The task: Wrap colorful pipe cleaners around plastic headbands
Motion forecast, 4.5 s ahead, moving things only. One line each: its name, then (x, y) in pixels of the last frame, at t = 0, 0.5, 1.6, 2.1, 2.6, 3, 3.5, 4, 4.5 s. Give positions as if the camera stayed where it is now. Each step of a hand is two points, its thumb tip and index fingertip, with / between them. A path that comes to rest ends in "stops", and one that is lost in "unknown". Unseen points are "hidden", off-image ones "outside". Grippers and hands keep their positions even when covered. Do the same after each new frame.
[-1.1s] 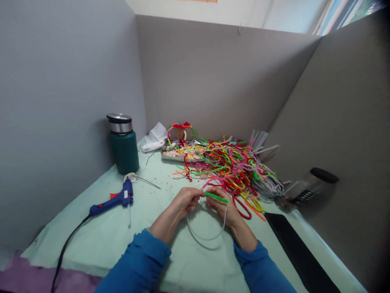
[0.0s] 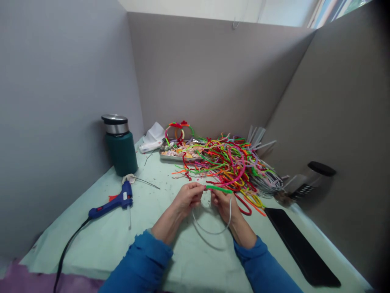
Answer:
white headband with green wrapping: (218, 189) (215, 187) (215, 186) (213, 184) (207, 183) (211, 193) (219, 202) stops
pink pipe cleaner: (235, 181) (234, 171) (227, 188) (223, 185) (232, 194) (240, 188) (242, 191) (249, 192) (246, 192)
left hand: (207, 187)/(202, 192) (205, 184)/(200, 190) (206, 186)/(204, 189) (202, 184)/(201, 188) (199, 183)/(194, 188) (204, 188)/(198, 193) (210, 192)/(205, 198) (211, 196)/(211, 198) (211, 191)/(209, 197)
right hand: (213, 189)/(214, 193) (210, 189)/(209, 192) (208, 190)/(205, 200) (209, 191)/(207, 192) (216, 185)/(213, 189) (225, 182)/(225, 186) (217, 185)/(214, 185) (214, 185)/(211, 190) (214, 186)/(209, 192)

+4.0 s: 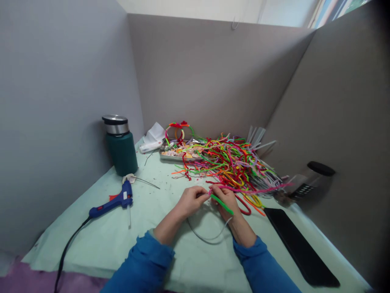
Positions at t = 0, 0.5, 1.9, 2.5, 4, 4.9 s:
white headband with green wrapping: (222, 204) (220, 203) (214, 207) (215, 209) stops
pink pipe cleaner: (249, 192) (245, 192) (224, 184) (225, 185) (234, 187) (230, 190)
left hand: (210, 195)/(211, 198) (210, 190)/(208, 197) (202, 190)/(200, 194) (201, 192)/(201, 194) (210, 197)/(206, 202) (206, 196)/(204, 200)
right hand: (214, 185)/(211, 190) (214, 185)/(209, 192) (202, 194)/(203, 199) (202, 197)/(204, 201) (212, 186)/(211, 192) (208, 197)/(209, 197)

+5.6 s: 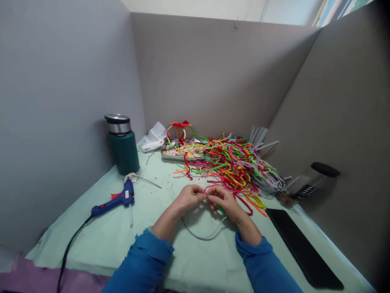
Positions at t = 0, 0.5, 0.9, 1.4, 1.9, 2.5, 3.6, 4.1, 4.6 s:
white headband with green wrapping: (219, 208) (220, 209) (219, 209) (217, 209) (215, 209) (215, 208) (217, 205) (216, 198) hidden
pink pipe cleaner: (230, 190) (231, 190) (230, 190) (228, 190) (227, 190) (227, 190) (234, 195) (232, 193) (213, 188)
right hand: (208, 197)/(209, 195) (209, 198)/(210, 196) (208, 197)/(210, 196) (207, 197)/(209, 198) (205, 197)/(207, 198) (203, 195)/(207, 199) (207, 192)/(211, 198) (214, 186)/(210, 194) (220, 184)/(214, 196)

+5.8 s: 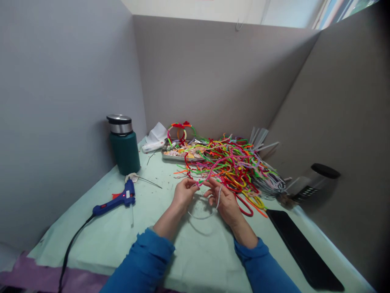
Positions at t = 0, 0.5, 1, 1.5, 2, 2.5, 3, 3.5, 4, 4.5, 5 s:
white headband with green wrapping: (210, 184) (211, 184) (219, 192) (222, 196) (222, 195) (223, 196) (222, 196) (224, 195) (224, 194) (225, 195) (220, 184)
pink pipe cleaner: (215, 166) (213, 162) (195, 168) (197, 169) (195, 167) (197, 166) (198, 167) (204, 163) (206, 159) (206, 169) (207, 168)
left hand: (200, 186)/(196, 184) (198, 184)/(198, 187) (204, 187)/(202, 194) (205, 192)/(199, 195) (206, 190)/(200, 194) (206, 191)/(198, 193) (207, 190)/(198, 193) (205, 188)/(203, 187) (204, 188)/(208, 183) (206, 188)/(209, 187) (201, 182)/(204, 183)
right hand: (216, 187)/(209, 179) (212, 188)/(205, 188) (207, 188)/(206, 191) (208, 192)/(206, 195) (210, 189)/(207, 192) (209, 190)/(207, 193) (208, 191)/(207, 191) (210, 189)/(209, 189) (211, 189)/(209, 188) (212, 189)/(210, 187) (209, 190)/(205, 187)

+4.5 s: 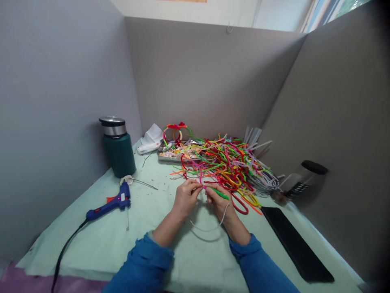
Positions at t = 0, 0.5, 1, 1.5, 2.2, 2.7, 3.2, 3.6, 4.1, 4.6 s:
white headband with green wrapping: (221, 194) (215, 184) (226, 202) (209, 178) (213, 185) (207, 186) (213, 198) (222, 210) (224, 213) (224, 205)
pink pipe cleaner: (201, 169) (202, 168) (210, 178) (211, 186) (227, 192) (222, 189) (228, 207) (217, 184) stops
left hand: (201, 187)/(205, 187) (196, 182)/(199, 183) (206, 195)/(212, 194) (197, 182)/(199, 183) (198, 189)/(202, 186) (196, 187)/(198, 193) (205, 195)/(203, 201) (210, 202)/(208, 206) (210, 200)/(210, 204) (210, 196)/(209, 197)
right hand: (207, 189)/(205, 187) (205, 189)/(201, 187) (210, 185)/(204, 188) (212, 185)/(209, 191) (206, 189)/(202, 195) (207, 189)/(202, 191) (208, 190)/(204, 186) (207, 188)/(206, 192) (209, 187)/(209, 191) unknown

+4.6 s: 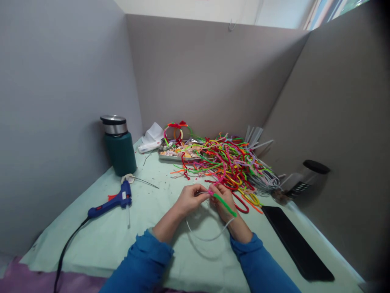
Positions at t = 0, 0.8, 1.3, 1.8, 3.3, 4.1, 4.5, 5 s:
white headband with green wrapping: (225, 204) (224, 234) (226, 225) (220, 206) (216, 207) (216, 207) (217, 207) (219, 201)
pink pipe cleaner: (216, 184) (210, 176) (199, 176) (171, 201) (210, 185) (212, 175) (207, 178) (205, 180)
left hand: (211, 195)/(210, 196) (212, 214)/(210, 216) (215, 205)/(212, 206) (204, 191)/(203, 192) (201, 190)/(202, 194) (201, 191)/(205, 190) (202, 192)/(208, 192) (202, 188)/(204, 189)

